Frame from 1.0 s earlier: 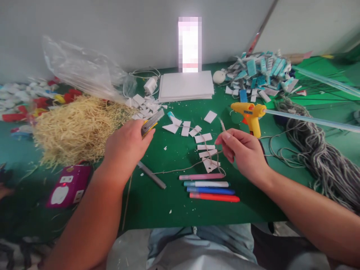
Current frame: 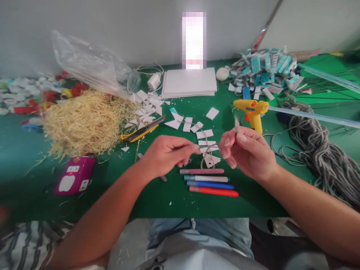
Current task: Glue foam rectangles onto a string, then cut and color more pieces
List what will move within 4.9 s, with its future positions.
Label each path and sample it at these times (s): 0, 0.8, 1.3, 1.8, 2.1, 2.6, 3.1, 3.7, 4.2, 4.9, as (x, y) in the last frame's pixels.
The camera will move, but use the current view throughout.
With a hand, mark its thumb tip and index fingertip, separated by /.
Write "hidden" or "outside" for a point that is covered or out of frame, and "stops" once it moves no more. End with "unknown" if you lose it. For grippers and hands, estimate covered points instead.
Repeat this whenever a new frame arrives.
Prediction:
length of gray string: (203, 156) (206, 142) (169, 140) (145, 146) (140, 157) (151, 148) (154, 148) stops
left hand: (197, 148)/(197, 156) (207, 149)/(205, 148) (124, 111)/(119, 118) (127, 107)/(129, 109) (190, 135)/(185, 124) (200, 137)/(198, 129) (205, 145)/(204, 138) (203, 148)/(201, 150) (205, 150)/(201, 155) (205, 148)/(201, 150)
right hand: (236, 137)/(230, 148) (201, 157)/(202, 168) (201, 158)/(198, 162) (205, 171)/(208, 175) (203, 180)/(200, 177) (203, 161)/(202, 160) (205, 150)/(206, 155) (207, 150)/(204, 139) (211, 149)/(199, 148) (209, 149)/(202, 136)

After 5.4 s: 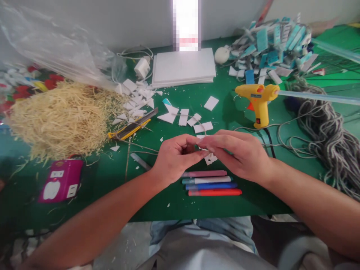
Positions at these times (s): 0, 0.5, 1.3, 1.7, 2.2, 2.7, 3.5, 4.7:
length of gray string: (144, 148) (141, 147) (194, 138) (193, 139) (198, 150) (199, 149) (197, 151) (141, 148)
string of white foam pieces: (203, 127) (201, 128) (202, 128) (201, 128) (198, 133) (198, 134) (200, 134) (196, 134)
left hand: (209, 152)/(205, 150) (197, 140)/(191, 142) (190, 139)/(187, 141) (188, 141)/(187, 143) (190, 153)/(192, 156) (192, 152)/(194, 156) (191, 153)/(194, 157) (195, 147)/(200, 148)
right hand: (212, 147)/(195, 148) (209, 158)/(198, 143) (208, 160)/(195, 155) (210, 157)/(199, 156) (204, 163)/(196, 160) (203, 167)/(198, 151) (212, 164)/(197, 166) (213, 143)/(188, 125)

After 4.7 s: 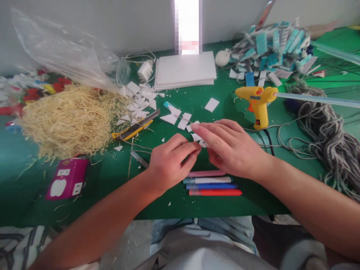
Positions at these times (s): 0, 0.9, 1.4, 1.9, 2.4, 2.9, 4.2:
string of white foam pieces: (196, 135) (196, 127) (197, 127) (196, 127) (196, 128) (197, 132) (197, 131)
right hand: (213, 144)/(189, 126) (212, 145)/(188, 131) (212, 145)/(188, 129) (209, 148)/(186, 134) (214, 146)/(188, 129) stops

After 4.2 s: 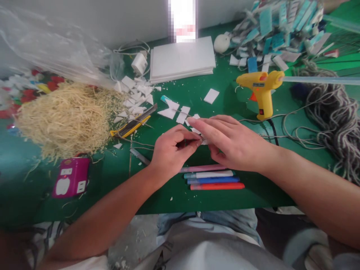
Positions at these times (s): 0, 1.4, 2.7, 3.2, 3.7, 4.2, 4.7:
string of white foam pieces: (195, 124) (196, 120) (204, 128) stops
left hand: (198, 140)/(200, 142) (198, 143)/(201, 144) (196, 135)/(197, 134) (194, 135)/(197, 135) (196, 138)/(201, 137) stops
right hand: (215, 141)/(187, 121) (212, 142)/(184, 120) (215, 151)/(210, 151) (201, 144)/(200, 148) (206, 139)/(207, 140) (208, 146)/(213, 147) (203, 146)/(204, 145)

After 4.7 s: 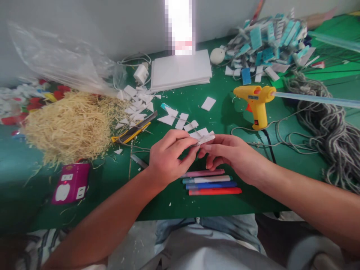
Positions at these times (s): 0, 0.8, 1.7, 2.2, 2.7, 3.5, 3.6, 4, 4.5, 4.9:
length of gray string: (142, 149) (143, 148) (142, 148) (143, 149) (144, 148) (146, 149) (146, 149) (204, 148) (207, 146) (200, 146)
left hand: (195, 144)/(197, 143) (192, 145)/(196, 146) (190, 145)/(193, 149) (191, 145)/(193, 149) (192, 146)/(196, 148) (199, 155)/(197, 147) (198, 155)/(197, 142) (195, 149)/(198, 137) (190, 149)/(197, 139) (187, 149)/(196, 141)
right hand: (200, 152)/(201, 151) (203, 152)/(209, 152) (204, 157)/(218, 155) (198, 152)/(207, 144) (195, 151)/(205, 147) (211, 153)/(211, 157) (211, 153)/(212, 157) (212, 153)/(216, 156) (211, 142)/(224, 148) (200, 152)/(206, 148)

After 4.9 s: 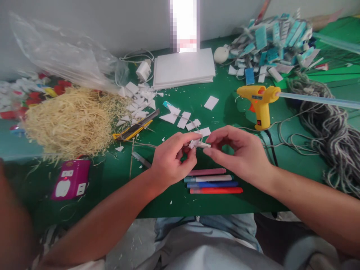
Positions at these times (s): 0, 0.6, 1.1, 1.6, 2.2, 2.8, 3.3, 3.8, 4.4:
length of gray string: (204, 145) (202, 143) (204, 138) (206, 135) (200, 137) (202, 133) (205, 126) (200, 121) (194, 141)
string of white foam pieces: (201, 133) (198, 135) (192, 136) (193, 136) (195, 136) (193, 137) (195, 136) (199, 130) (198, 132)
left hand: (190, 148)/(200, 140) (182, 144)/(192, 137) (175, 137)/(181, 129) (176, 136)/(181, 128) (191, 147)/(198, 140) (182, 140)/(190, 132) (183, 140)/(184, 132) (168, 136)/(170, 134) (185, 142)/(189, 145)
right hand: (203, 151)/(209, 147) (211, 142)/(207, 147) (216, 136)/(214, 142) (227, 131)/(226, 138) (200, 145)/(195, 139) (211, 132)/(208, 136) (219, 116)/(218, 123) (238, 104)/(231, 108) (203, 151)/(200, 153)

